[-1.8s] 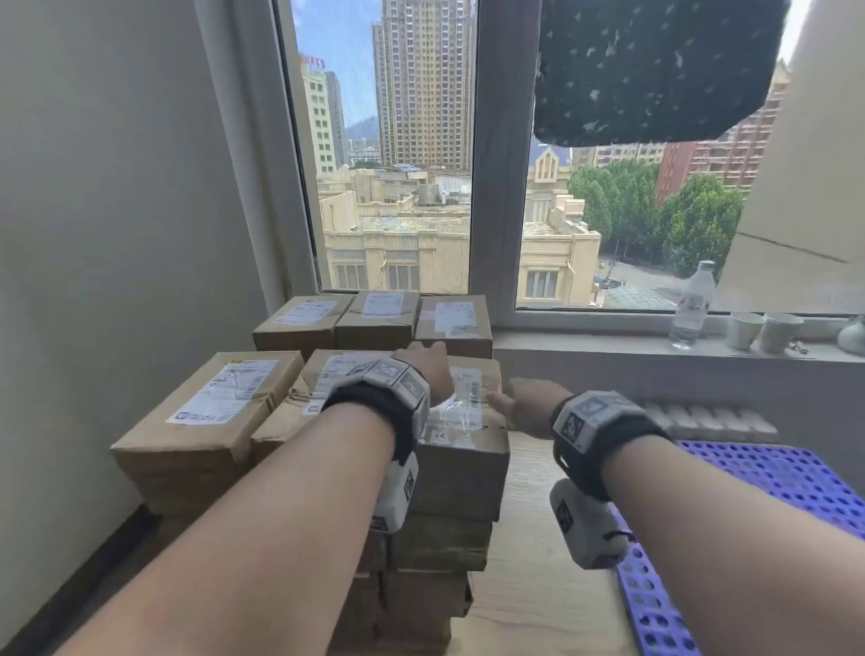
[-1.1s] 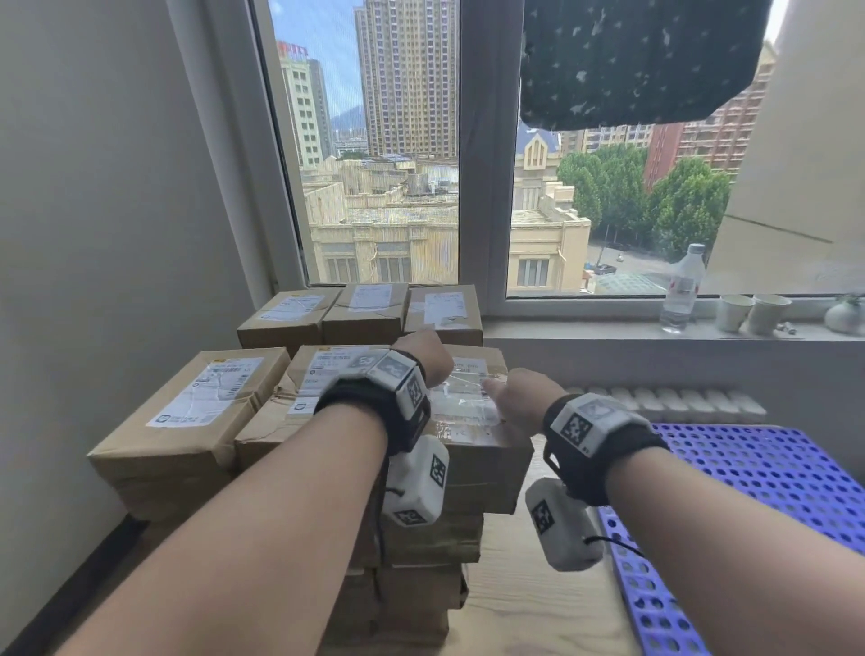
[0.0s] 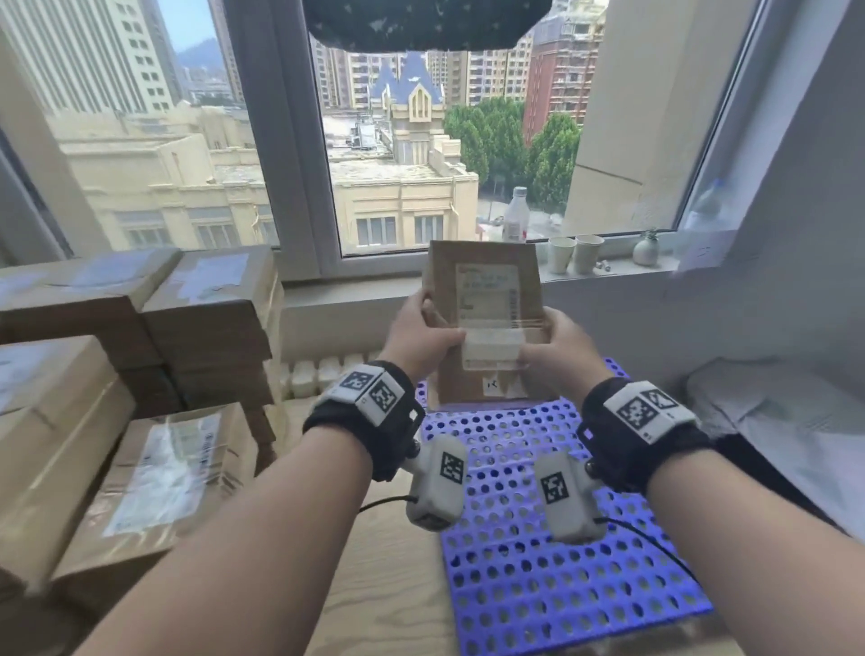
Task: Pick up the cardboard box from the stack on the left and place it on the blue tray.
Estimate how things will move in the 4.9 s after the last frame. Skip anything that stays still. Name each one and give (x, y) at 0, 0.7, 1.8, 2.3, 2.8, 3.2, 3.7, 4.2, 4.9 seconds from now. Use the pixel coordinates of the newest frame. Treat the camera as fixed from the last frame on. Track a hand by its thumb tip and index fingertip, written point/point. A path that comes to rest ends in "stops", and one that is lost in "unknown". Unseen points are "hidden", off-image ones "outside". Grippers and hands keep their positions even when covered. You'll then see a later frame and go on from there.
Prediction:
cardboard box with shiny taped label: (484, 322) (487, 400) (475, 406) (473, 396) stops
cardboard box with white label: (47, 433) (47, 433) (47, 433) (47, 433) (47, 433) (47, 433) (47, 433) (47, 433) (60, 418)
left hand: (475, 333)/(440, 292) (468, 403)/(457, 390) (458, 399)/(444, 400) (457, 403)/(439, 398) (411, 400)/(405, 394) (327, 382)/(339, 371) outside/(9, 378) outside outside
right hand: (517, 352)/(515, 321) (514, 401)/(506, 400) (489, 391)/(505, 401) (522, 408)/(514, 399) (485, 403)/(473, 408) (385, 413)/(371, 416) (164, 429)/(172, 443) (57, 409)/(64, 430) outside/(67, 441)

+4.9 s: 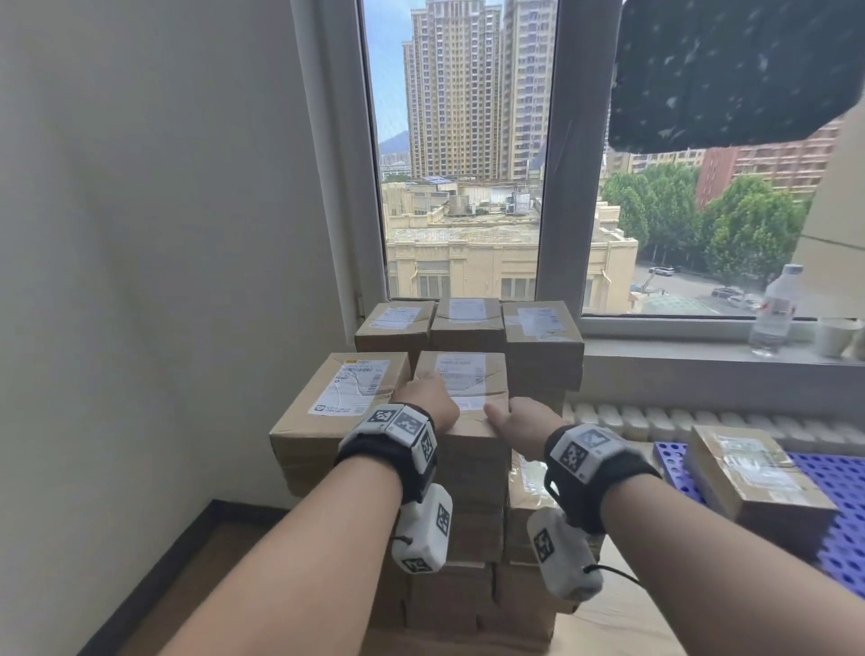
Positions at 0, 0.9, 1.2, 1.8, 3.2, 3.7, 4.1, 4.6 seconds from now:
cardboard box with white label: (459, 406) (559, 370) (653, 400) outside (852, 485) (828, 498) (827, 498) (831, 490)
left hand: (434, 406)/(428, 374) (507, 368)/(487, 327) (597, 405)/(588, 362) outside/(840, 440) (834, 462)/(807, 446) (813, 477)/(785, 450) (812, 474)/(780, 447) (819, 472)/(794, 456)
right hand: (485, 401)/(502, 420) (585, 404)/(609, 370) (687, 452)/(723, 413) outside outside outside outside outside

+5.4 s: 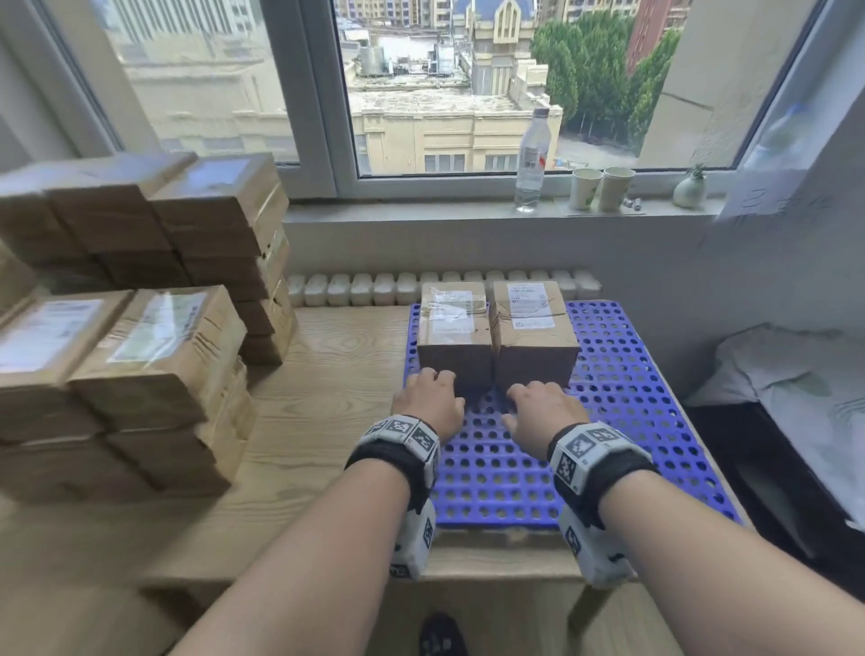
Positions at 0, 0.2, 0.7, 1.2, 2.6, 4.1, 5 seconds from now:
cardboard box with creased white label: hidden outside outside outside outside (148, 263) (528, 337)
left hand: (461, 394)/(450, 373) (404, 405)/(396, 382) (185, 362)/(190, 332) outside outside (72, 214)/(122, 229) (496, 307)/(492, 307)
right hand: (502, 410)/(511, 394) (443, 423)/(452, 405) (214, 368)/(250, 363) outside outside (129, 263)/(189, 273) (557, 352)/(578, 337)

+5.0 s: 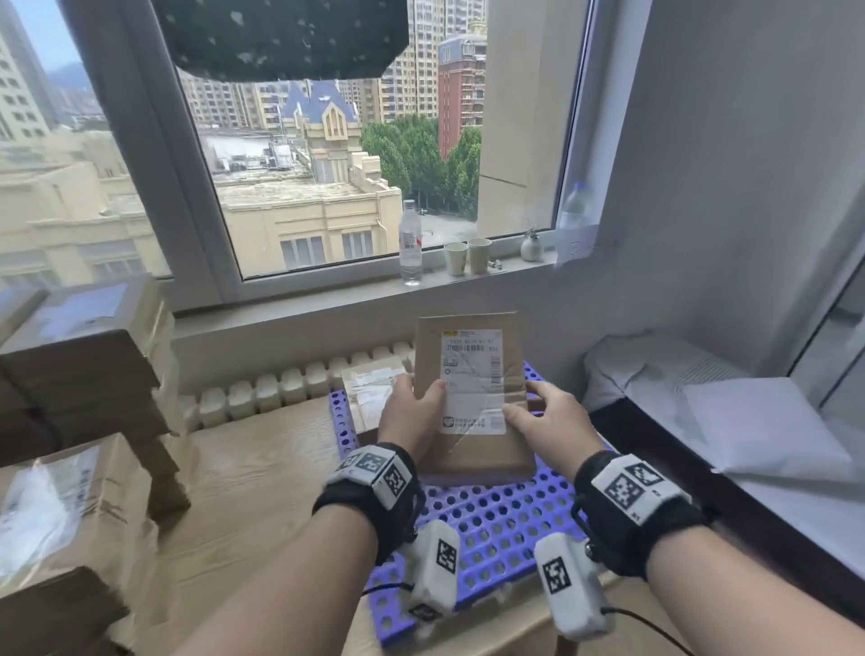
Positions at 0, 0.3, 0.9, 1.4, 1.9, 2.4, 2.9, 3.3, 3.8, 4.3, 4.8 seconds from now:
cardboard box with creased white label: (472, 396) (496, 349) (515, 323) (517, 364) (507, 374) (504, 373) (507, 363) (507, 363) (507, 363) hidden hidden
left hand: (439, 378)/(433, 378) (478, 337)/(465, 340) (487, 318)/(477, 320) (478, 355)/(466, 344) (493, 376)/(469, 350) (492, 372)/(466, 348) (442, 367)/(434, 355) (404, 399)/(391, 392) (264, 483)/(259, 466) outside outside
right hand: (503, 403)/(512, 385) (517, 360)/(527, 351) (525, 319)/(537, 320) (530, 361)/(536, 356) (520, 364)/(518, 366) (518, 362)/(520, 361) (502, 359)/(496, 344) (450, 378)/(446, 369) (308, 461)/(311, 454) (58, 505)/(90, 523) outside

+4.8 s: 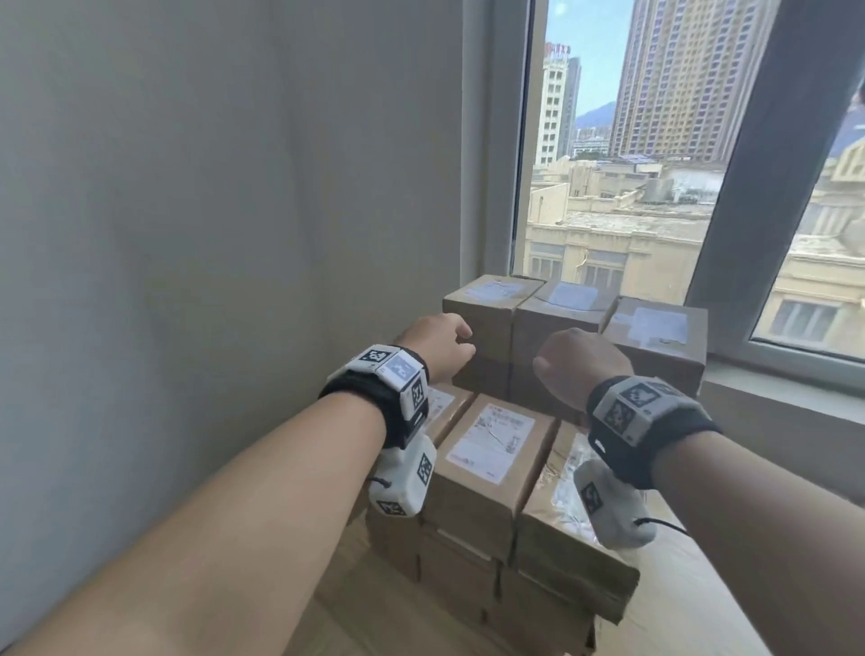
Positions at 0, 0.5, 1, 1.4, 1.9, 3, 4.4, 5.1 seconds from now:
cardboard box with white label: (489, 308) (489, 308) (488, 301) (482, 298) (464, 277) (603, 270) outside outside
left hand: (471, 345)/(471, 335) (453, 299)/(437, 296) (462, 280)/(449, 318) (461, 294)/(466, 315) (441, 259)/(450, 295) (552, 271)/(563, 287) outside outside
right hand: (545, 356)/(551, 378) (496, 304)/(497, 318) (480, 310)/(482, 301) (480, 312)/(484, 302) (476, 283)/(487, 273) (638, 292)/(623, 306) outside outside

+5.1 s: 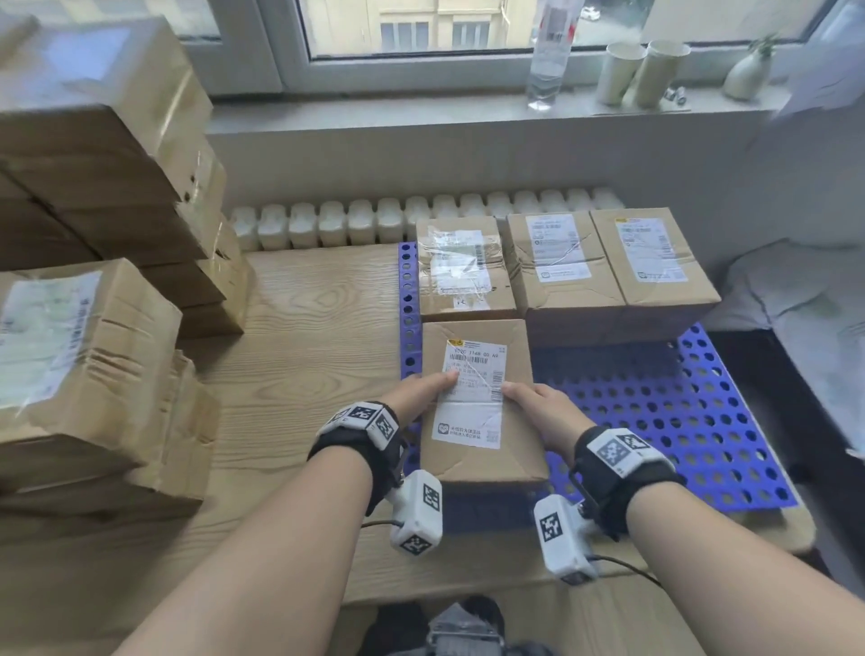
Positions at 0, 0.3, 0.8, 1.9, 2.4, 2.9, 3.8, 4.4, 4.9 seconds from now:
cardboard box with white label: (478, 403) (481, 399) (478, 398) (471, 380) stops
left hand: (468, 369)/(450, 386) (469, 365)/(451, 382) (446, 356)/(418, 371) outside/(31, 157) outside outside outside outside outside
right hand: (499, 383)/(503, 394) (500, 376)/(504, 393) (503, 372)/(521, 374) (231, 239)/(244, 256) outside outside outside outside outside

